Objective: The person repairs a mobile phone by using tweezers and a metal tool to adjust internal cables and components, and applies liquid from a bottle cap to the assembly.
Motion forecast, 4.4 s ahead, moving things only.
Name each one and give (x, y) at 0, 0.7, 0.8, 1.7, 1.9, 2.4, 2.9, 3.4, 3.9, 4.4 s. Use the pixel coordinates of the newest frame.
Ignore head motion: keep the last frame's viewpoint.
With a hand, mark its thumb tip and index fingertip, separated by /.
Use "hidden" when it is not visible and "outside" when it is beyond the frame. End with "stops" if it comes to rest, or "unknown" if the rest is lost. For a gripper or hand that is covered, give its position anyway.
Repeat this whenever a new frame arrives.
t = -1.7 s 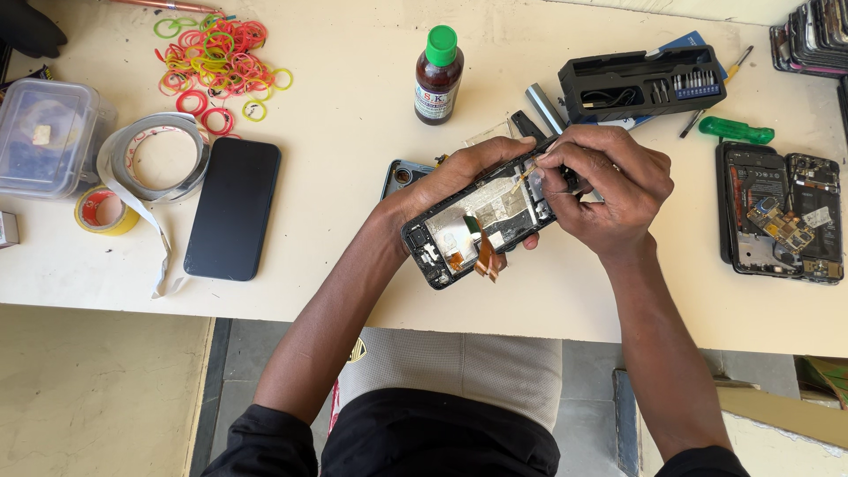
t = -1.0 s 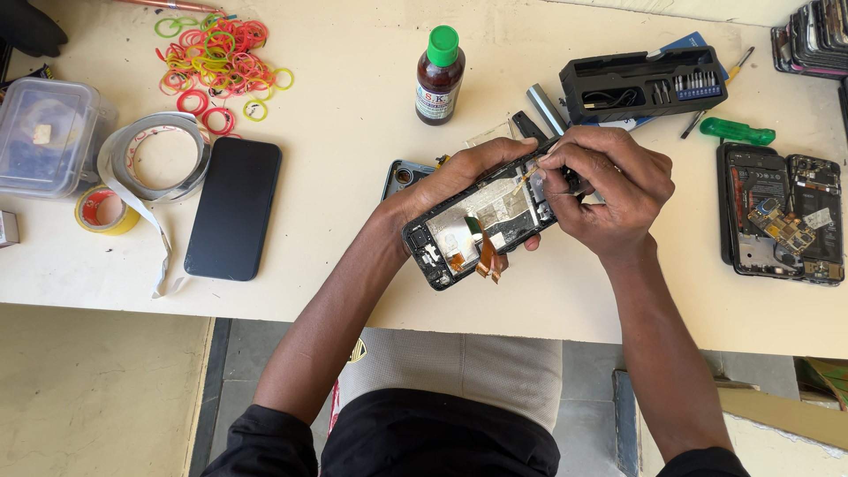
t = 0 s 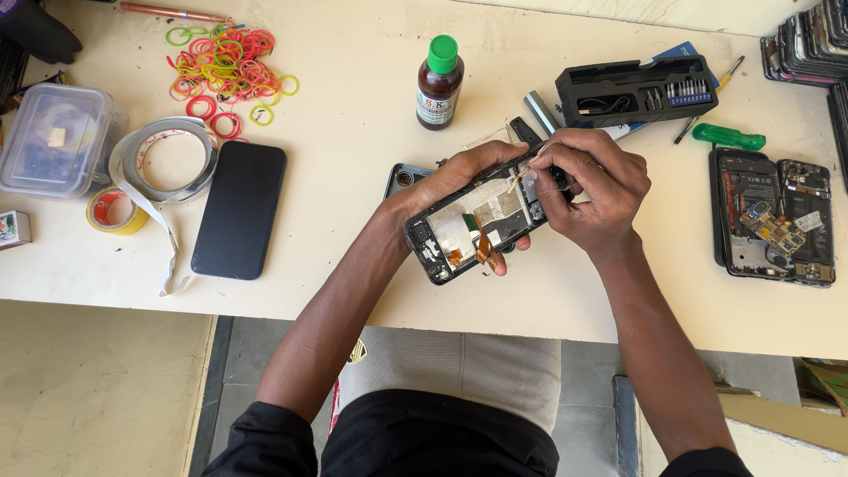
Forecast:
phone display assembly with orange flex cable: (480, 215) (479, 217) (478, 217) (507, 174) (518, 171) (516, 175) (511, 155) stops
small razor blade: (530, 187) (532, 188) (533, 188) (518, 157) (514, 149) (499, 169) (480, 157) (483, 155) (481, 159) (488, 160)
left hand: (519, 145)/(540, 188) (519, 145)/(537, 193) (520, 144)/(537, 193) (475, 93)/(535, 88) (465, 107)/(515, 88) (454, 130)/(502, 90) (433, 64)/(497, 110) (437, 65)/(504, 107) (440, 68)/(508, 112) (454, 71)/(518, 112)
right hand: (535, 161)/(543, 159) (537, 163)/(544, 158) (536, 164)/(544, 158) (565, 137)/(571, 119) (524, 152)/(525, 123) (513, 168)/(508, 146) (491, 169)/(491, 147) (491, 165)/(491, 143) (489, 169)/(488, 151) (495, 165)/(498, 149)

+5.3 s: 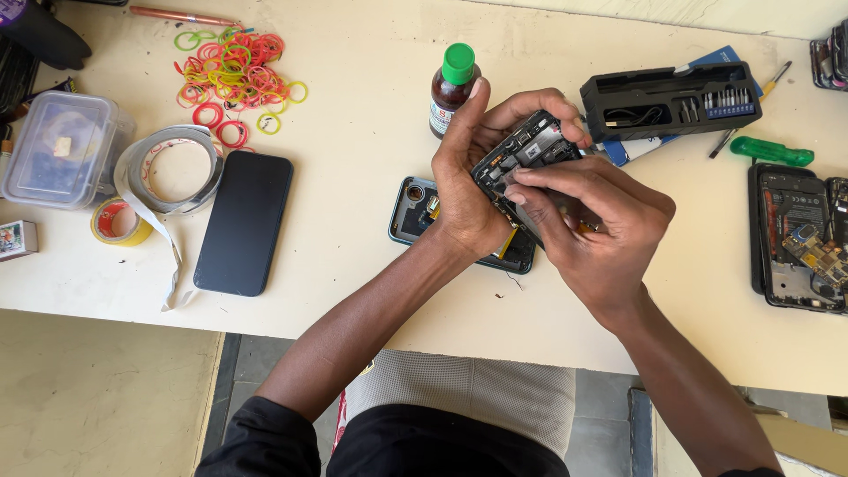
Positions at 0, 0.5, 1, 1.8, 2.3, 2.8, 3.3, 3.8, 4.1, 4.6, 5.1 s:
phone display assembly with orange flex cable: (541, 186) (538, 185) (547, 195) (541, 193) (542, 196) (540, 209) stops
left hand: (470, 83)/(555, 123) (471, 85)/(552, 121) (496, 96)/(566, 138) (494, 101)/(555, 126) (497, 103)/(555, 128) (511, 107)/(558, 147) (510, 119)/(563, 142) (517, 115)/(577, 134) stops
right hand: (515, 188)/(524, 171) (518, 192)/(524, 172) (518, 183)/(523, 174) (521, 185)/(531, 172) (518, 188)/(526, 177) (520, 190)/(520, 185) (529, 194)/(521, 191) (527, 192)/(530, 186) stops

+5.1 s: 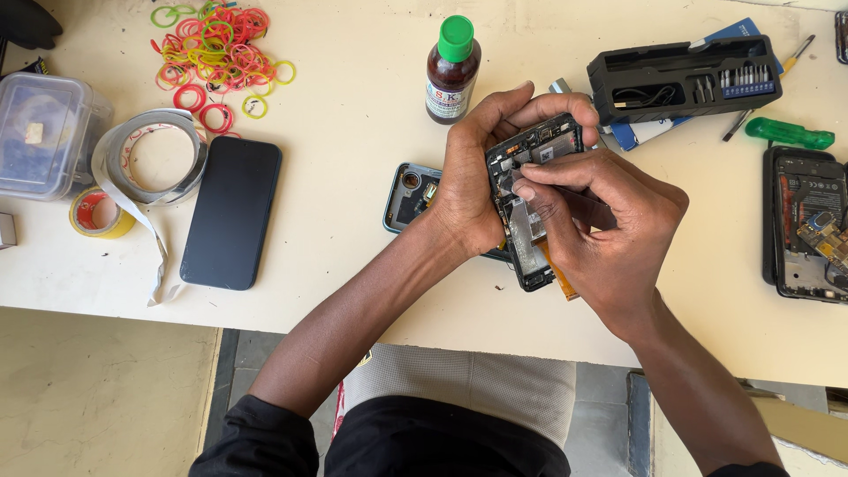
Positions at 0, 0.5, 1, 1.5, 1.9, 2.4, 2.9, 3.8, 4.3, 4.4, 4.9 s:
phone display assembly with orange flex cable: (545, 201) (543, 202) (544, 201) (553, 194) (553, 202) (553, 202) (560, 211) (522, 190) (518, 197) (518, 197) (509, 166)
small razor blade: (517, 179) (515, 181) (515, 181) (522, 181) (523, 184) (524, 183) (561, 172) hidden hidden hidden hidden
left hand: (519, 90)/(584, 118) (515, 89)/(582, 118) (518, 90)/(582, 122) (520, 88)/(579, 122) (536, 87)/(586, 135) (537, 87)/(593, 135) (540, 89)/(601, 133) (483, 29)/(569, 83) (484, 33)/(587, 90) (480, 36)/(586, 88) (442, 20)/(538, 46)
right hand: (527, 181)/(532, 169) (523, 185)/(529, 169) (523, 186)/(529, 172) (534, 179)/(533, 173) (543, 178)/(539, 183) (537, 185)/(536, 187) (578, 170)/(587, 164) (575, 177)/(564, 155) (569, 163)/(562, 156) (570, 151)/(560, 145) (588, 153)/(562, 168)

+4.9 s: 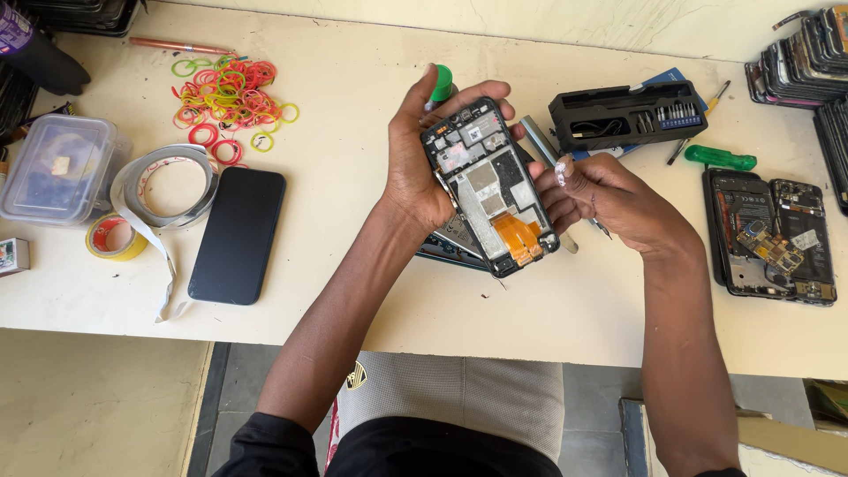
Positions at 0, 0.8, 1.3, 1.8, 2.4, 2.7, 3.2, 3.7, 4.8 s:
phone display assembly with orange flex cable: (489, 187) (517, 147) (537, 141) (509, 178) (523, 182) (522, 188) (497, 189) (481, 182) (494, 217)
thin flat metal pry strip: (566, 240) (566, 240) (566, 240) (566, 240) (566, 240) (566, 240) (566, 240) (561, 233) (612, 122)
left hand: (427, 72)/(506, 90) (445, 93)/(529, 76) (488, 116)/(466, 79) (461, 112)/(551, 135) (481, 104)/(560, 94) (487, 113)/(565, 97) (447, 90)/(543, 92) (434, 76)/(524, 80) (477, 113)/(544, 142)
right hand: (556, 176)/(536, 191) (582, 155)/(554, 151) (585, 161)/(575, 143) (582, 150)/(575, 166) (627, 115)/(602, 152) (636, 114)/(609, 141) (596, 122)/(587, 114) (537, 240)/(533, 214) (585, 128)/(583, 115)

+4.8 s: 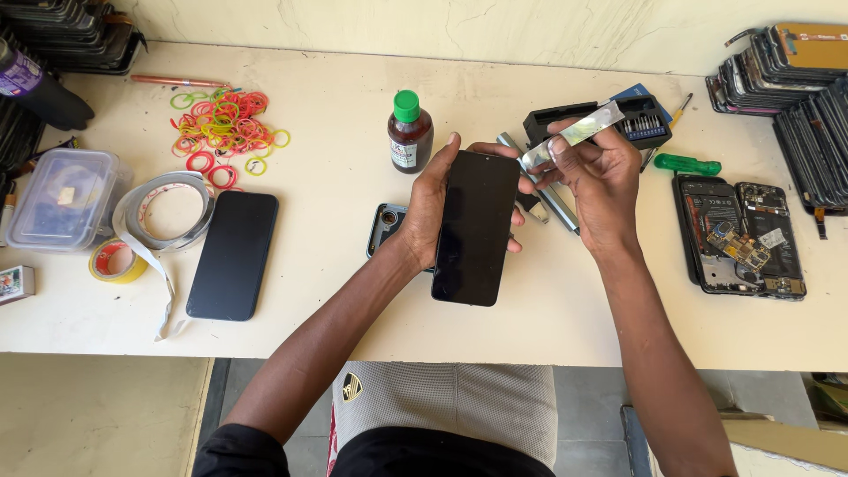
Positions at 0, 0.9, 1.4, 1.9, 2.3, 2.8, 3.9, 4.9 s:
thin flat metal pry strip: (571, 135) (559, 155) (563, 158) (562, 162) (560, 164) (559, 173) (545, 175) (544, 173)
left hand: (453, 133)/(517, 156) (452, 135)/(510, 158) (454, 136)/(512, 161) (456, 137)/(512, 162) (454, 136)/(510, 164) (462, 139)/(514, 171) (467, 146)/(515, 183) (480, 146)/(518, 191)
right hand: (554, 142)/(552, 131) (532, 166)/(540, 146) (534, 167)/(546, 146) (534, 169)/(545, 150) (535, 171)/(549, 151) (534, 176)/(543, 161) (518, 184)/(531, 170) (518, 179)/(530, 171)

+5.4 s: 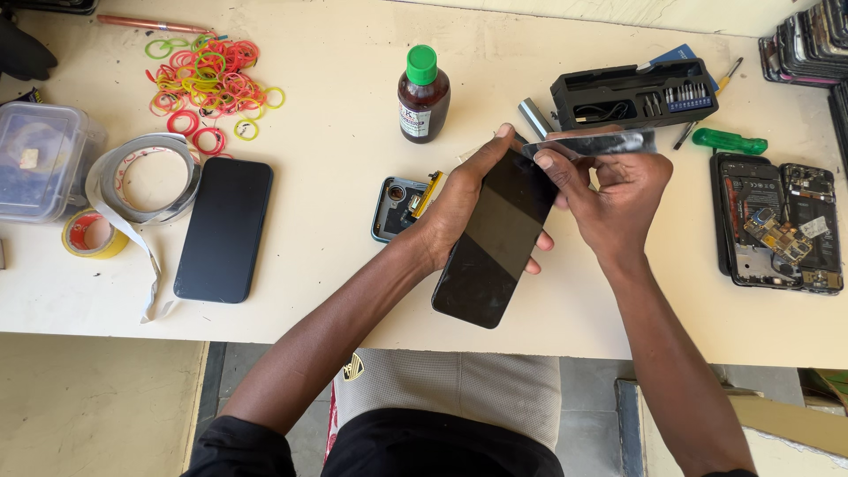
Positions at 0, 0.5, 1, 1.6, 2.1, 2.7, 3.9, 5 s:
phone display assembly with orange flex cable: (496, 236) (486, 229) (490, 233) (481, 233) (450, 162) (427, 149) (430, 161) (408, 191)
thin flat metal pry strip: (591, 143) (542, 116) (542, 120) (540, 125) (434, 26) (417, 18) (432, 35) (426, 85)
brown bottle with white label: (423, 103) (423, 103) (423, 103) (510, 25) (475, 81) (464, 120) stops
green bottle cap: (421, 62) (421, 62) (421, 62) outside (491, 42) (463, 65) (481, 84) (523, 135)
left hand: (502, 125)/(548, 170) (466, 124)/(513, 153) (479, 148)/(509, 157) (514, 162)/(531, 147) (385, 71)/(450, 55) (339, 50)/(460, 63) (352, 60)/(467, 87) (377, 88)/(416, 107)
right hand: (543, 155)/(554, 140) (579, 125)/(587, 119) (449, 115)/(451, 66) outside (466, 44)/(491, 36) (465, 83)/(463, 7) (468, 101)/(475, 71) (523, 162)/(526, 108)

